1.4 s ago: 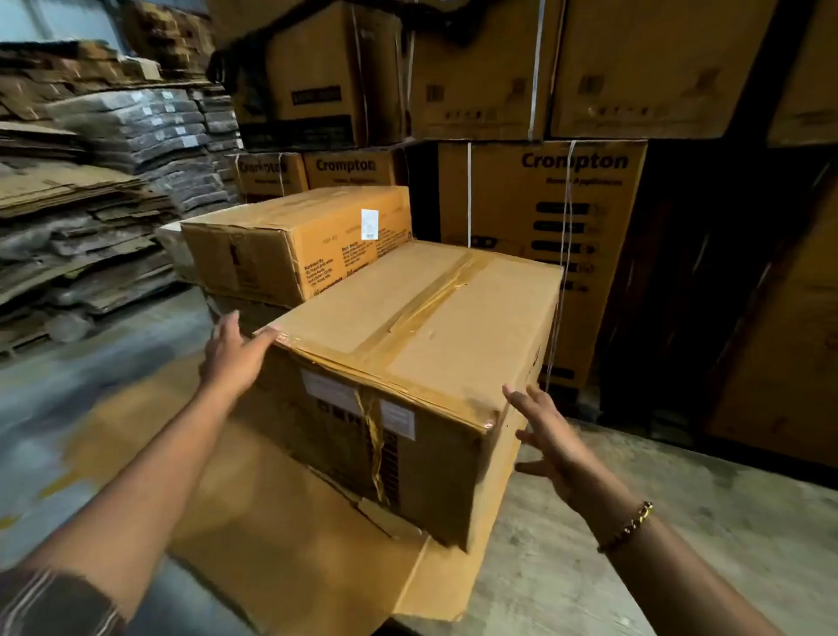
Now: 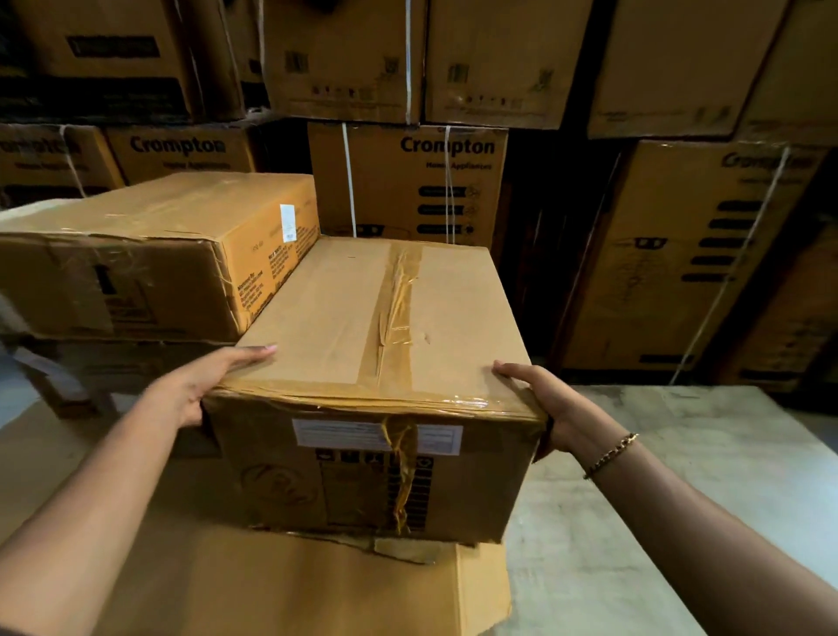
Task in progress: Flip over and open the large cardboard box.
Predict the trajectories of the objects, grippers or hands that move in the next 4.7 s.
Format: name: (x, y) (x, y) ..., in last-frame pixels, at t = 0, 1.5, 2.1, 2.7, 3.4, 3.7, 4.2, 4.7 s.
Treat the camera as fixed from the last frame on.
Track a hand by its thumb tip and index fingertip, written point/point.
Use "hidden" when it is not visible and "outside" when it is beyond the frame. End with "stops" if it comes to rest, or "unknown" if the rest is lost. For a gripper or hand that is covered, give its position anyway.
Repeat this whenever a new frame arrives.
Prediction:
large brown Portronics cardboard box: (380, 387) (648, 439) (647, 432) (660, 382) (795, 401) (759, 396) (692, 371) (669, 461)
left hand: (279, 357)/(263, 380) (584, 399)/(540, 423) (560, 372)/(512, 387) (601, 452)/(542, 426) (657, 254)/(636, 316) (699, 293)/(636, 318) (670, 450)/(563, 410) (576, 586)/(547, 548)
right hand: (488, 367)/(498, 400) (731, 404)/(746, 429) (732, 377)/(733, 411) (793, 430)/(785, 425) outside outside (830, 428)/(819, 392) outside/(834, 520)

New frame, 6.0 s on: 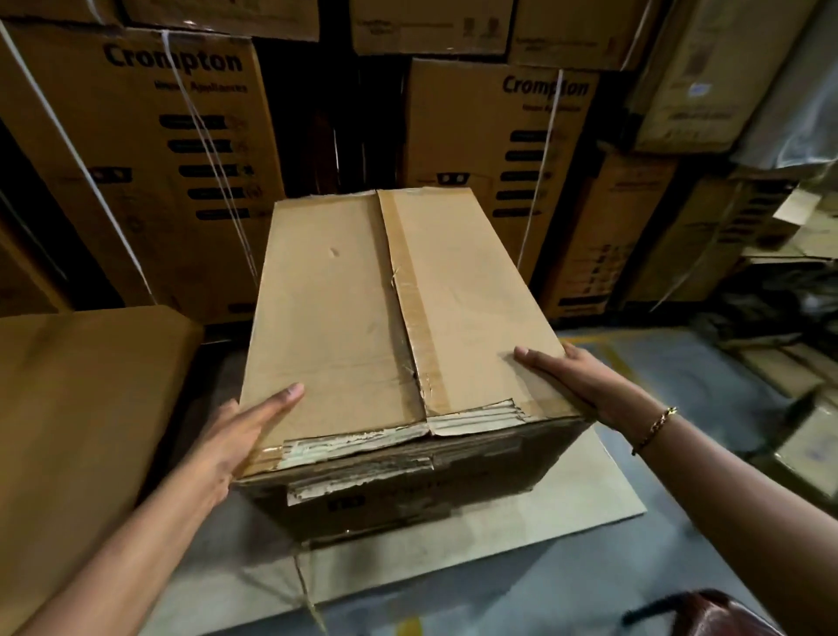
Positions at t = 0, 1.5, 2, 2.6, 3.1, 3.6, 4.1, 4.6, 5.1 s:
large brown Portronics cardboard box: (406, 361) (519, 397) (538, 394) (522, 393) (528, 396) (531, 400) (515, 403) (518, 414) (490, 403)
left hand: (302, 383)/(274, 394) (604, 415)/(553, 362) (366, 361)/(347, 317) (449, 422)/(473, 440) (475, 339)/(466, 367) (502, 469)/(484, 455) (560, 524)/(502, 499) (587, 521)/(521, 510) (463, 337)/(425, 300)
right hand: (517, 355)/(525, 357) (600, 377)/(597, 350) (776, 291)/(785, 261) (690, 360)/(677, 395) (659, 317)/(657, 337) outside/(781, 416) (701, 483)/(708, 466) (691, 464)/(729, 476) (551, 325)/(555, 308)

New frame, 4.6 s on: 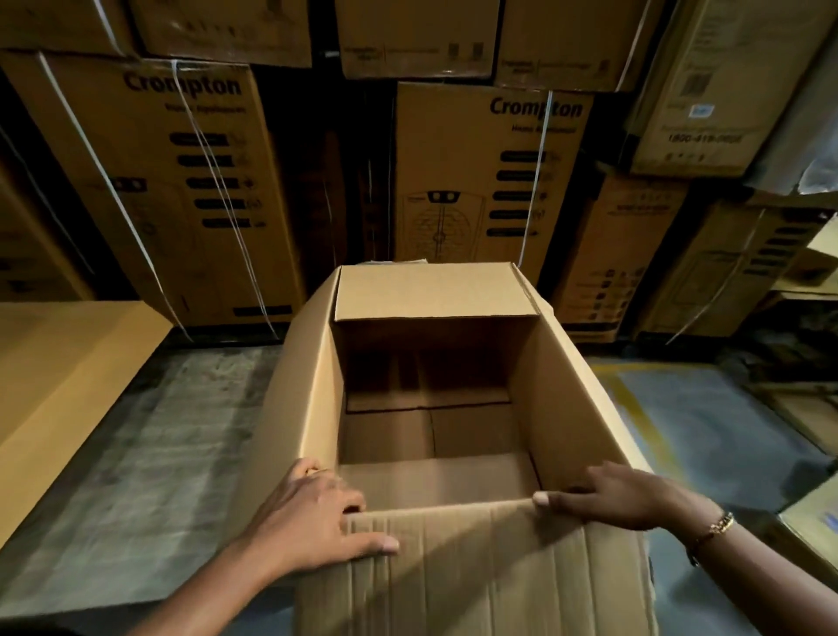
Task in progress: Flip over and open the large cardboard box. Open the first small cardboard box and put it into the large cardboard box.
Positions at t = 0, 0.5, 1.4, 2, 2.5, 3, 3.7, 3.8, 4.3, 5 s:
large brown Portronics cardboard box: (445, 433) (438, 409) (432, 377) (435, 376) (417, 376) stops
left hand: (397, 539)/(360, 522) (371, 346)/(339, 308) (389, 285)/(379, 263) (389, 282)/(379, 260) (325, 271)/(303, 234) outside outside outside outside outside
right hand: (537, 495)/(595, 515) (470, 342)/(485, 326) (466, 286)/(470, 266) (466, 280)/(473, 266) (423, 267)/(433, 235) (224, 271)/(256, 225) outside outside outside outside

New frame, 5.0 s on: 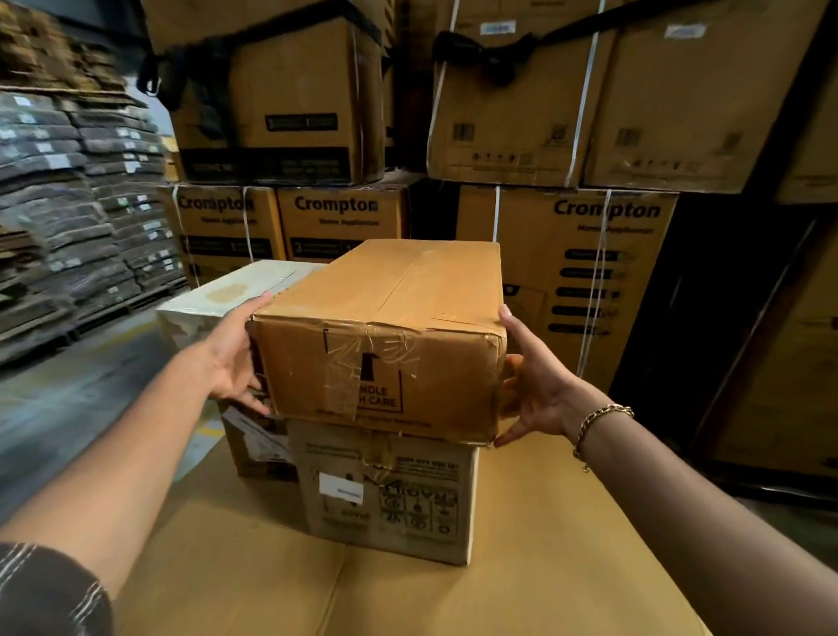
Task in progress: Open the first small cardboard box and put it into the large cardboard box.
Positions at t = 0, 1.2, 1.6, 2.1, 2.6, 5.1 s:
small orange-brown cardboard box: (386, 334) (650, 409) (681, 515) (691, 458) (661, 489) (653, 565)
left hand: (275, 289)/(295, 340) (804, 620)/(670, 529) outside/(708, 610) outside/(697, 607) outside (670, 629)/outside
right hand: (499, 312)/(481, 362) outside outside outside outside outside

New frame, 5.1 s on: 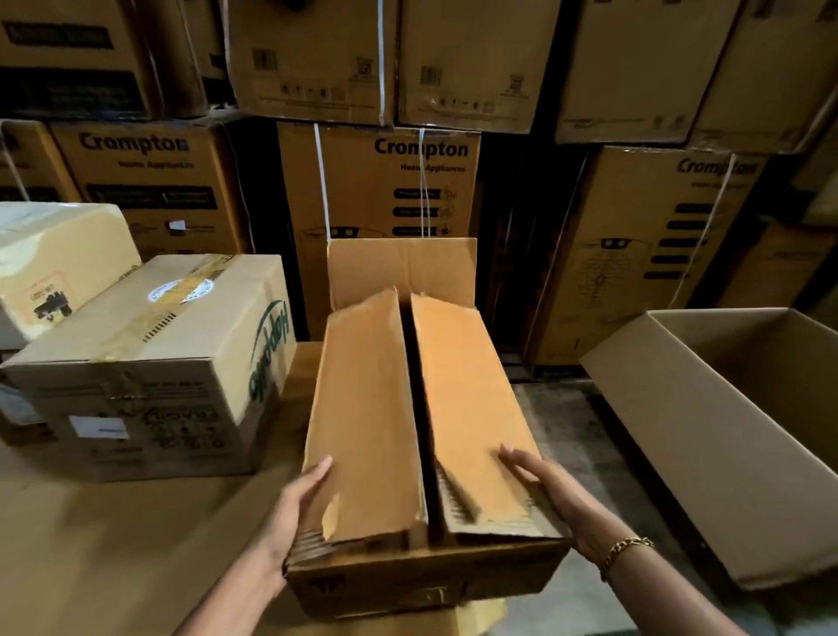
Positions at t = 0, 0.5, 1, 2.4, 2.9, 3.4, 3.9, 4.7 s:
small orange-brown cardboard box: (419, 439) (612, 369) outside outside outside outside outside outside
left hand: (339, 462)/(357, 483) (529, 384)/(516, 403) outside outside/(815, 433) outside/(793, 438) outside/(810, 408) (827, 429)/(798, 391) outside/(802, 424)
right hand: (506, 452)/(496, 471) (703, 405)/(691, 397) outside outside outside outside outside outside

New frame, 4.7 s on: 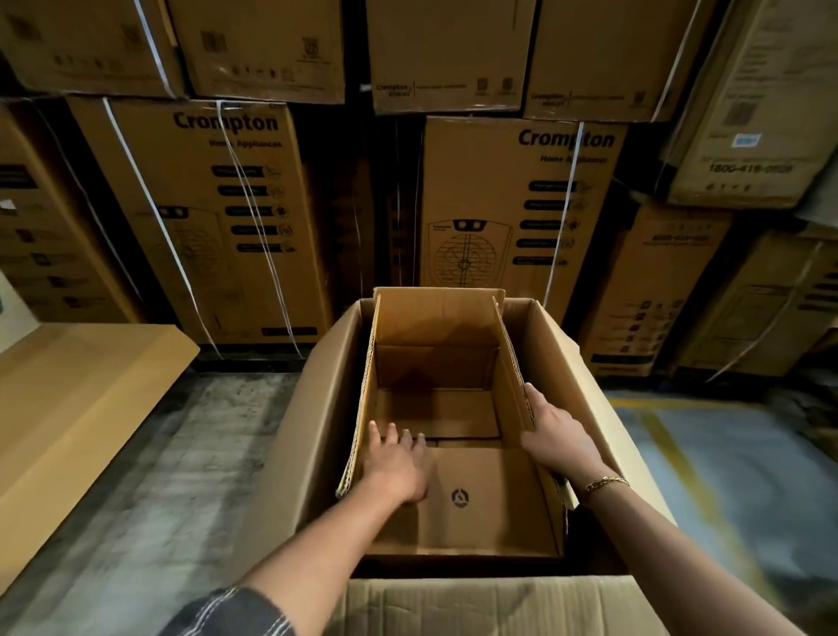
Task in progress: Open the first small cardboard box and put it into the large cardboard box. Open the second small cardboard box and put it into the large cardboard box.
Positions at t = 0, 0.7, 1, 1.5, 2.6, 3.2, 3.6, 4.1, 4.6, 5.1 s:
small orange-brown cardboard box: (452, 426) (446, 435) (447, 443) (448, 438) (415, 434) hidden hidden hidden hidden hidden
small Happilo cardboard box: (13, 315) (13, 315) (13, 315) (13, 315) (13, 315) (13, 315) (13, 315) (13, 315) outside outside
left hand: (415, 475)/(415, 431) (395, 492)/(383, 462) (387, 501)/(364, 525) (387, 503)/(381, 483) (117, 383)/(127, 348) outside outside outside outside outside
right hand: (527, 433)/(527, 379) (519, 488)/(520, 471) (509, 526)/(527, 524) (526, 516)/(522, 487) (377, 361)/(390, 313) outside outside outside outside outside

